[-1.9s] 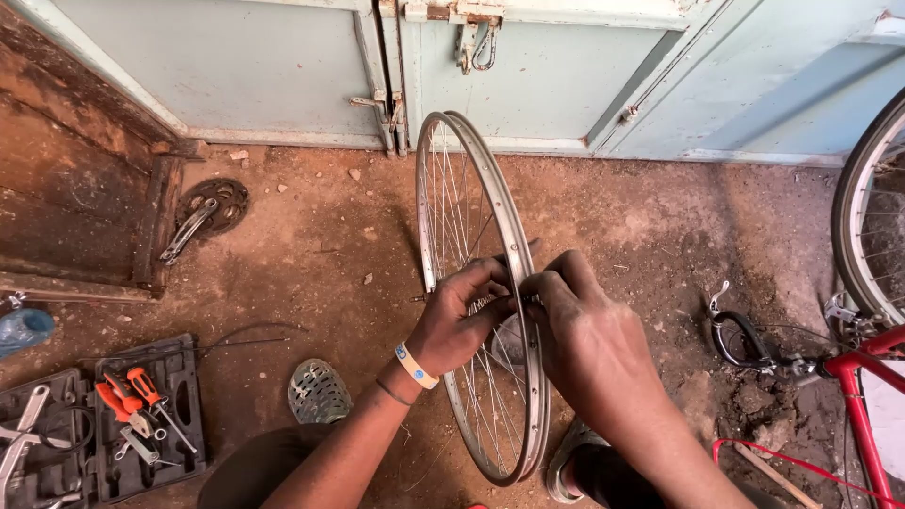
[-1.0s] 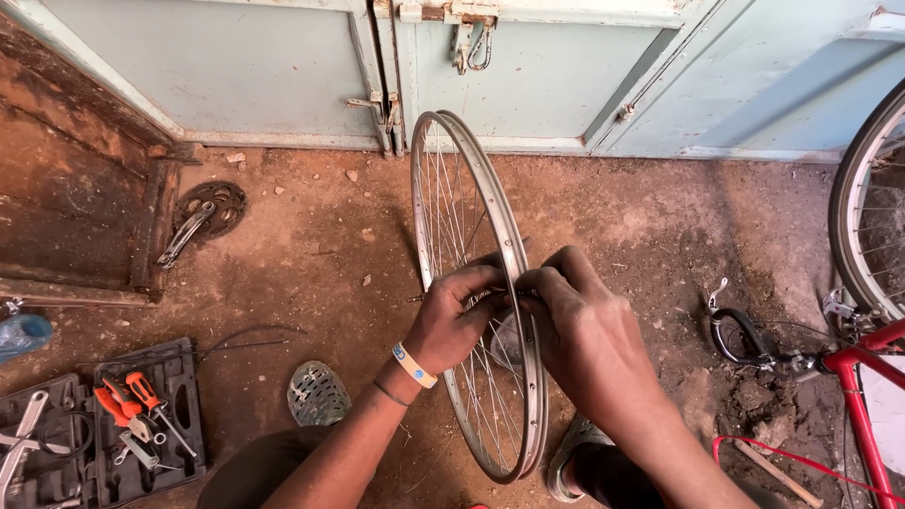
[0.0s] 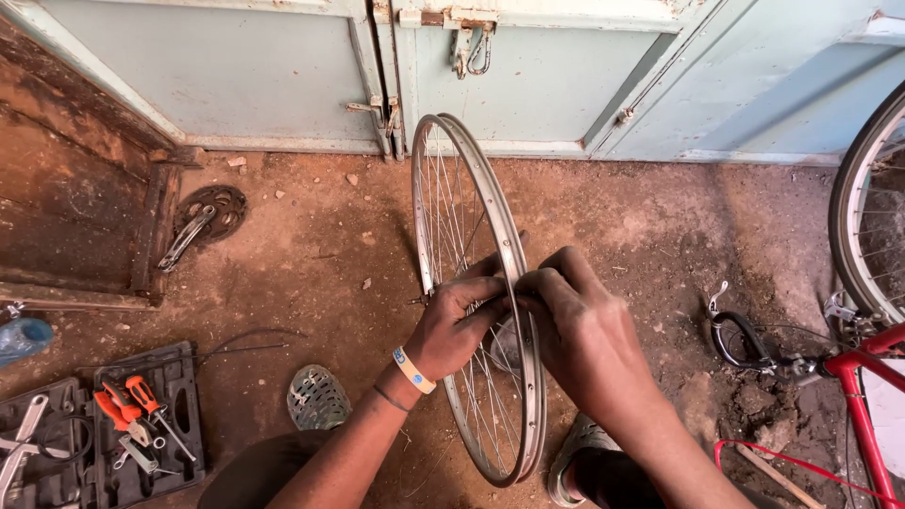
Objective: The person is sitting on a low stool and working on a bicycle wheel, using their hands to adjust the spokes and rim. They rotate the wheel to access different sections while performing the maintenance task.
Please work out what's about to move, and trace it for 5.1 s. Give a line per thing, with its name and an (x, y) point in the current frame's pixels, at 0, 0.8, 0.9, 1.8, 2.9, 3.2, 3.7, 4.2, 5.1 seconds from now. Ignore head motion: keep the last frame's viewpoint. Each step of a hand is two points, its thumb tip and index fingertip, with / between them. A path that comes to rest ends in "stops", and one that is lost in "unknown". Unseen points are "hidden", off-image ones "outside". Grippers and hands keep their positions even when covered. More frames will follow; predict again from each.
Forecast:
left hand: (512, 301)/(534, 287) (522, 301)/(540, 287) (525, 303)/(544, 289) (509, 301)/(522, 294) (509, 309)/(522, 305) (504, 312)/(523, 306) (502, 304)/(509, 300) stops
right hand: (519, 297)/(521, 286) (524, 293)/(531, 293) (529, 300)/(526, 298) (529, 304)/(524, 300) (531, 330)/(527, 312) (528, 312)/(532, 320) (519, 324)/(523, 309) (520, 318)/(518, 307) (516, 305)/(517, 295)

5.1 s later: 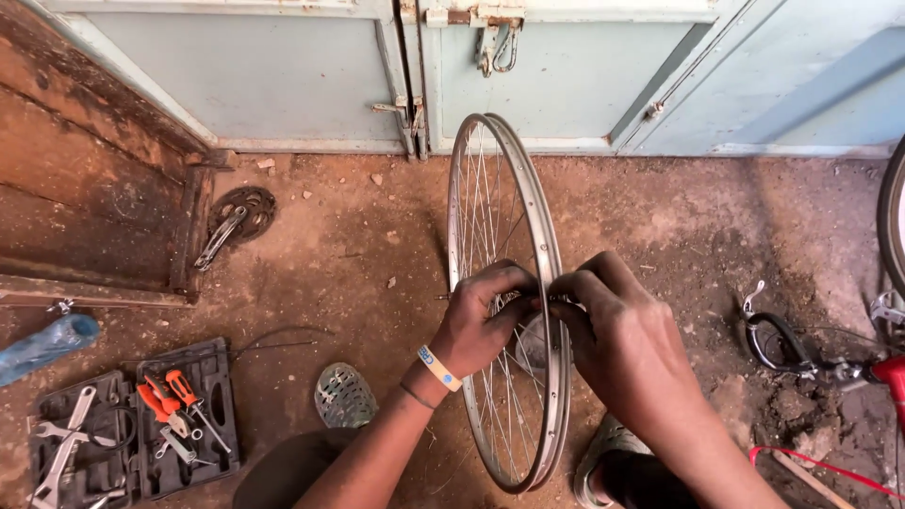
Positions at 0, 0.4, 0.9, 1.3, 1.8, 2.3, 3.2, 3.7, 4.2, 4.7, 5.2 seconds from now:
silver spoked bicycle wheel without tire: (508, 300) (509, 299) (507, 298) (508, 298) (507, 298) (495, 289) (473, 292) (482, 281) (491, 269) (491, 263) (474, 262)
left hand: (542, 299)/(548, 296) (545, 301)/(554, 295) (540, 295)/(547, 294) (546, 302)/(551, 298) (539, 298)/(545, 294) (518, 288)/(523, 298) (473, 270)/(497, 252) (509, 317)/(518, 308) (525, 298)/(538, 294) (506, 311)/(506, 280) (520, 279)/(530, 280)
right hand: (552, 305)/(553, 295) (548, 306)/(554, 290) (548, 305)/(546, 292) (553, 304)/(553, 297) (546, 301)/(548, 293) (602, 270)/(602, 268) (518, 380)/(506, 363) (502, 368)/(514, 337) (533, 349)/(544, 350) (557, 350)/(558, 317) (528, 331)/(539, 314)

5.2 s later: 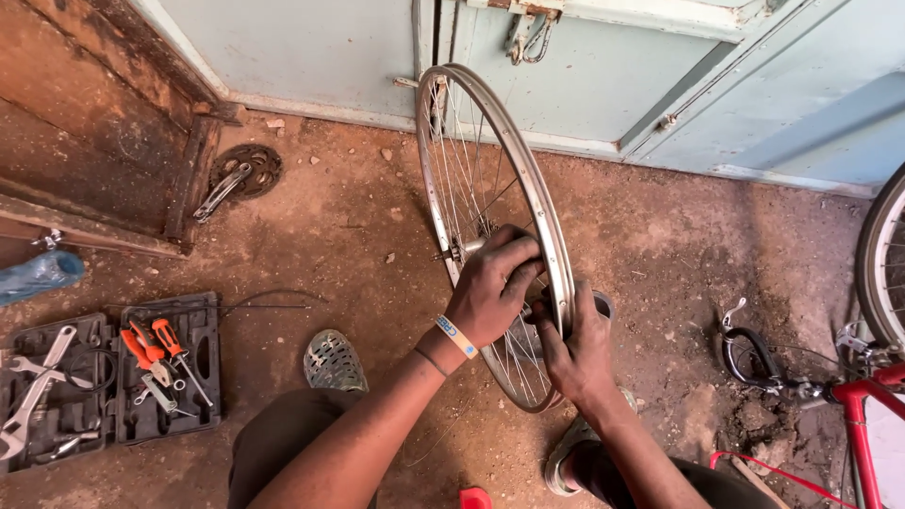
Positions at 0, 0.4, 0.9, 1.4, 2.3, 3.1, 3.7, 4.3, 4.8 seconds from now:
silver spoked bicycle wheel without tire: (495, 239) (482, 247) (483, 248) (475, 247) (495, 239) stops
left hand: (540, 259)/(549, 261) (487, 215)/(483, 183) (442, 226)/(471, 216) (442, 211)/(434, 201) (514, 256)/(526, 255) (536, 260)/(551, 264) (530, 275)/(540, 260) (524, 267)/(534, 265) (526, 266)/(536, 268)
right hand: (537, 312)/(549, 297) (521, 330)/(524, 313) (515, 340)/(515, 318) (514, 336)/(510, 329) (529, 320)/(539, 304) (534, 308)/(548, 288) stops

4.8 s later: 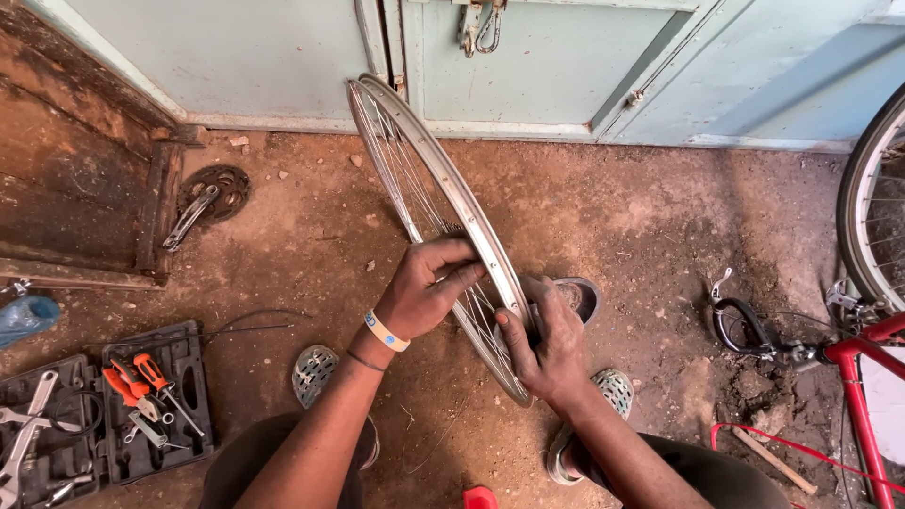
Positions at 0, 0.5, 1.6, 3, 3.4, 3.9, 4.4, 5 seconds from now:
silver spoked bicycle wheel without tire: (444, 240) (443, 240) (439, 240) (447, 239) (450, 236) (458, 244) (444, 263) (420, 273)
left hand: (483, 267)/(493, 268) (482, 265)/(494, 269) (487, 271)/(481, 272) (488, 269)/(497, 263) (485, 269)/(481, 262) (491, 269)/(513, 249) (490, 253)/(506, 239) (453, 241)/(472, 238)
right hand: (497, 311)/(509, 286) (496, 312)/(509, 284) (489, 316)/(503, 288) (495, 315)/(508, 287) (499, 314)/(510, 286) (515, 281)/(523, 261) (499, 281)/(495, 266) (474, 263)/(469, 263)

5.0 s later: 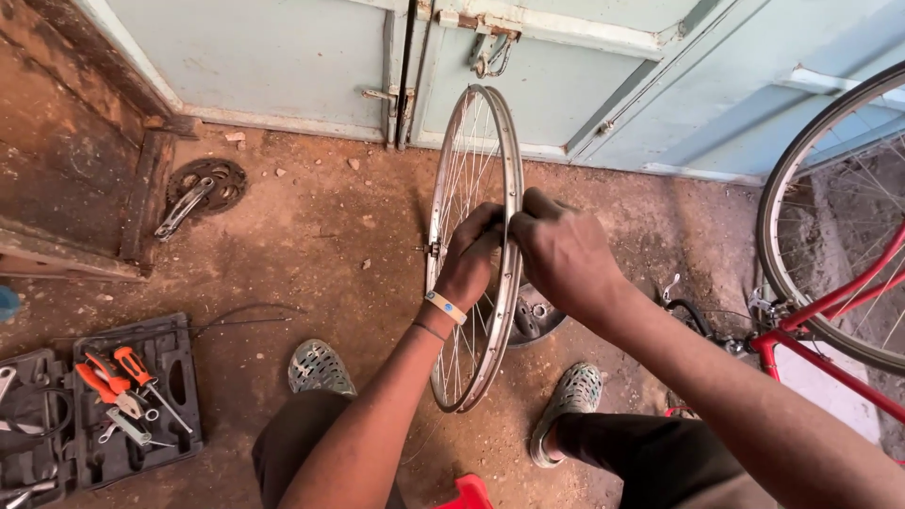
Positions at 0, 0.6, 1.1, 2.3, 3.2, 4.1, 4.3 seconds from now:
right hand: (524, 241)/(517, 242) (508, 249)/(505, 234) (527, 255)/(517, 255) (512, 254)/(505, 247) (525, 251)/(515, 248) (516, 259)/(515, 246) (526, 260)/(518, 252)

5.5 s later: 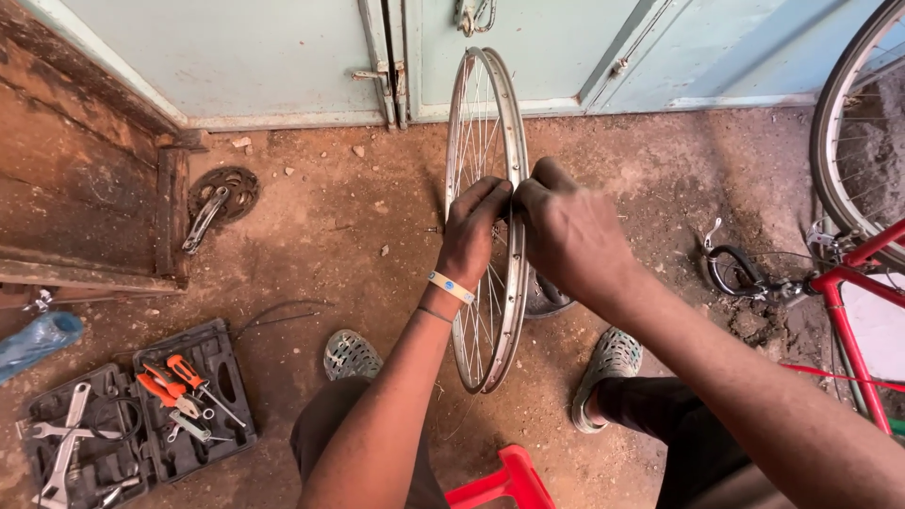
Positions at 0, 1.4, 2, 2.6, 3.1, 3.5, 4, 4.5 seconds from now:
silver spoked bicycle wheel without tire: (485, 222) (489, 200) (488, 218) (491, 209) (505, 239) stops
left hand: (507, 185)/(521, 195) (505, 180)/(512, 207) (502, 182)/(508, 210) (506, 213)/(499, 202) (534, 227)/(542, 216) (550, 227)/(548, 216) (547, 234)/(547, 222) (540, 230)/(542, 223)
right hand: (531, 217)/(515, 214) (550, 292)/(558, 289) (496, 310)/(510, 271) (539, 272)/(541, 240) (551, 228)/(551, 192) (549, 230)/(542, 195) (550, 230)/(546, 200) (550, 229)/(548, 200)

